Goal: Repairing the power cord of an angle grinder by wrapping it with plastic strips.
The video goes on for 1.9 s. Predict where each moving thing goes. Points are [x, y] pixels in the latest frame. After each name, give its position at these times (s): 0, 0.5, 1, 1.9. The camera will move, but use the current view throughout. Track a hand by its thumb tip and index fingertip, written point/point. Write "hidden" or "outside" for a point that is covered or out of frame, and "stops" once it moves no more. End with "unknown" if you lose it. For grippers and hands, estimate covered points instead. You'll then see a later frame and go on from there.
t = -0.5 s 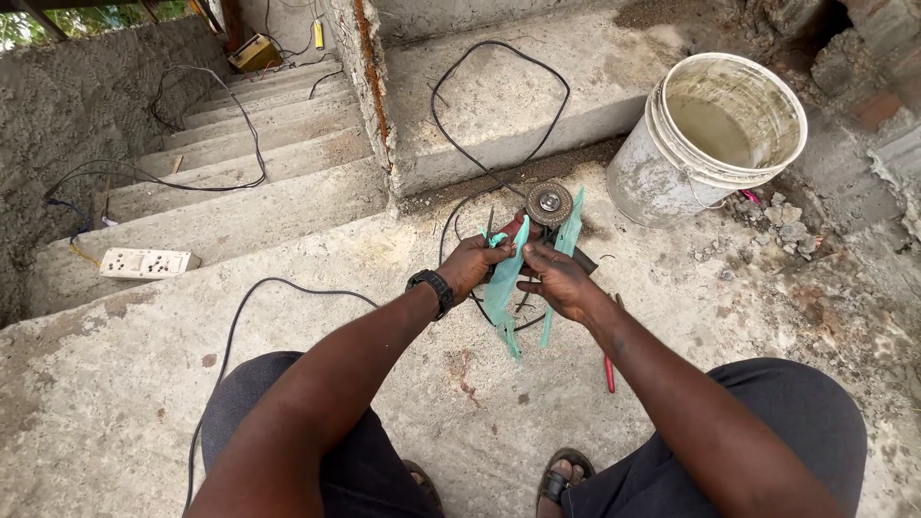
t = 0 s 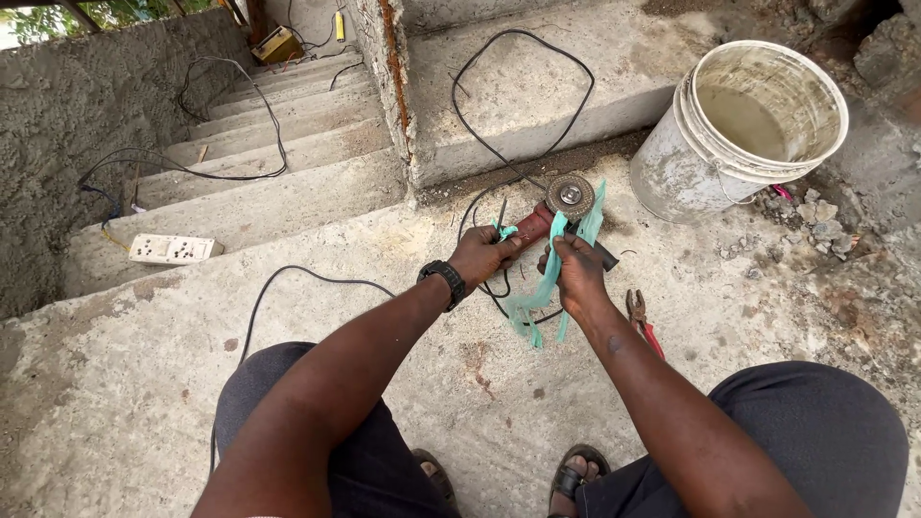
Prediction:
green plastic strip: [543, 283] [519, 294] [517, 292] [538, 285]
black power cord: [499, 226] [500, 221] [503, 218] [486, 212]
left hand: [518, 242]/[519, 246] [517, 243]/[509, 235] [521, 239]/[509, 235] [504, 221]/[501, 225]
right hand: [557, 238]/[553, 236] [525, 245]/[524, 239] [526, 241]/[522, 233] [528, 242]/[532, 226]

